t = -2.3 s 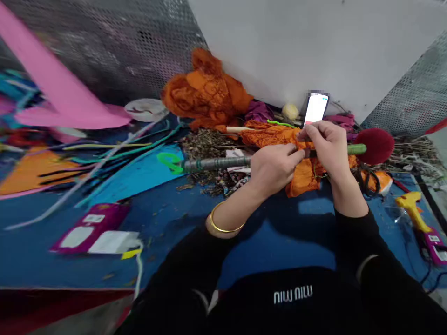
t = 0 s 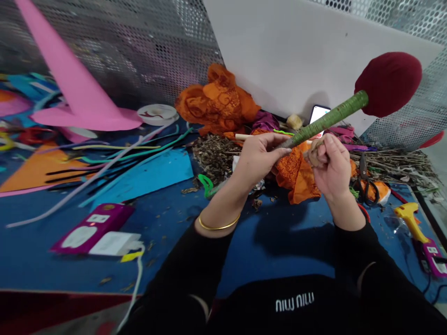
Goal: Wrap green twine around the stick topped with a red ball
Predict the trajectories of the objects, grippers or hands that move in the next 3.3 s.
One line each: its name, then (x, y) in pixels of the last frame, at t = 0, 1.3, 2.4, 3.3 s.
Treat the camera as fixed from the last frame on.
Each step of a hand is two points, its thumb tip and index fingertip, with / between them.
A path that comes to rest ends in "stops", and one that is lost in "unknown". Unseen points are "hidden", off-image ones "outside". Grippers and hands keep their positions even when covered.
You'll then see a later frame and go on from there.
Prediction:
stick topped with a red ball: (292, 142) (290, 165) (289, 163) (284, 153)
left hand: (293, 152)/(294, 142) (294, 166)/(299, 159) (295, 163)/(305, 157) (285, 160)/(290, 148)
right hand: (324, 133)/(319, 159) (314, 128)/(307, 139) (322, 126)/(318, 135) (393, 121)/(389, 121)

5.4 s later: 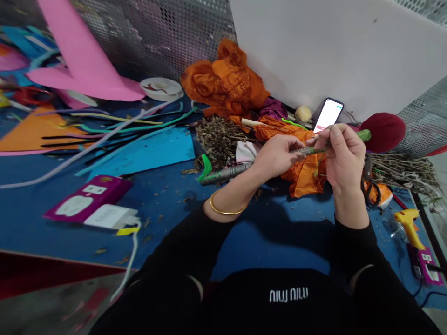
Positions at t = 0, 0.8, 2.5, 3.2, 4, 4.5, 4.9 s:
stick topped with a red ball: (300, 153) (297, 159) (294, 145) (292, 128) (303, 145) (300, 153) (298, 157)
green twine: (323, 138) (326, 142) hidden (320, 132) (311, 150) (320, 137) (317, 139)
left hand: (306, 156)/(306, 154) (304, 159)/(314, 150) (298, 150)/(305, 142) (297, 135)/(302, 126) (304, 148)/(309, 144) (305, 155)/(309, 151) (304, 158)/(308, 153)

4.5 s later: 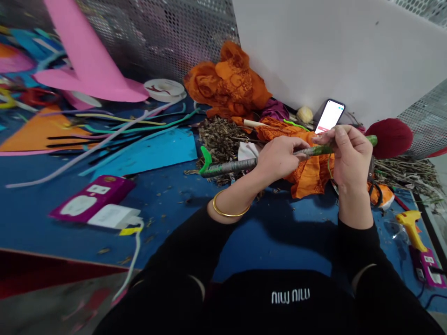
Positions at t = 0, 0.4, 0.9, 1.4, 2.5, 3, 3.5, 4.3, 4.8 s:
stick topped with a red ball: (302, 154) (299, 158) (294, 160) (291, 159) (292, 141) (302, 147) (303, 169) (316, 149) (313, 154)
green twine: (323, 138) (320, 140) (320, 142) (322, 143) hidden (329, 152) (313, 181) (332, 156) (349, 180)
left hand: (306, 156)/(311, 152) (306, 159)/(310, 154) (303, 161)/(308, 156) (305, 161)/(316, 158) (294, 146)/(301, 137) (301, 154)/(311, 140) (303, 175)/(312, 164) (315, 162)/(324, 148) (317, 163)/(324, 150)
right hand: (338, 124)/(328, 136) (328, 124)/(319, 133) (322, 127)/(317, 133) (322, 132)/(318, 137) (384, 124)/(383, 127) (333, 151)/(329, 157) (307, 182)/(309, 190) (328, 165)/(328, 154) (363, 187)/(342, 192)

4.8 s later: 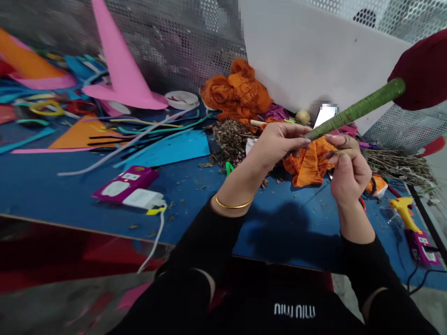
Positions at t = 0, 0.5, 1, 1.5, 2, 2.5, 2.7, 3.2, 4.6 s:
stick topped with a red ball: (307, 138) (314, 142) (316, 159) (318, 161) (321, 158) (316, 164) (310, 169) (300, 164) (306, 145)
left hand: (310, 144)/(316, 135) (317, 147)/(318, 143) (320, 163)/(323, 159) (320, 165)/(320, 164) (324, 164)/(321, 165) (321, 167)/(323, 169) (318, 169)/(321, 168) (320, 167)/(330, 161) (306, 151)/(315, 142)
right hand: (344, 153)/(330, 162) (335, 164)/(325, 174) (356, 143)/(341, 153) (348, 146)/(332, 153) (348, 154)/(332, 162) (345, 144)/(330, 151) (343, 139)/(330, 146) (343, 138)/(331, 148) unknown

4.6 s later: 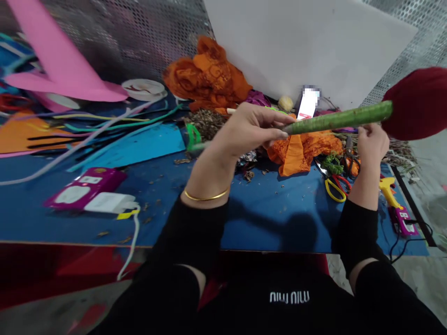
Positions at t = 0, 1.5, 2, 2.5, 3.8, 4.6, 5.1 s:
stick topped with a red ball: (285, 129) (301, 137) (300, 144) hidden (290, 149) (262, 127) (285, 132)
green twine: hidden (318, 141) (313, 134) (317, 130) (328, 140) (340, 129) (333, 128)
left hand: (286, 136)/(295, 126) (307, 140)/(308, 136) (309, 145)/(305, 147) unknown

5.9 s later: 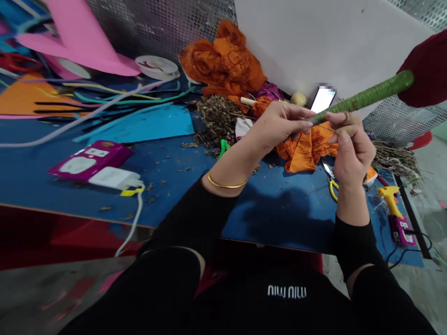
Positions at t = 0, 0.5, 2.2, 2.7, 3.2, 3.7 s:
stick topped with a red ball: (312, 121) (314, 132) (300, 142) (272, 117) (305, 126) (311, 126)
green twine: (338, 126) (339, 138) (339, 139) (363, 124) (345, 133) (320, 136)
left hand: (311, 124)/(318, 121) (316, 136)/(321, 131) (314, 145)/(323, 143) (289, 125)/(299, 121) (304, 132)/(310, 125) (311, 131)/(316, 127)
right hand: (341, 131)/(329, 143) (354, 124)/(340, 146) (345, 122)/(340, 137) (418, 129)/(417, 125) (371, 132)/(373, 134) (314, 137)/(315, 131)

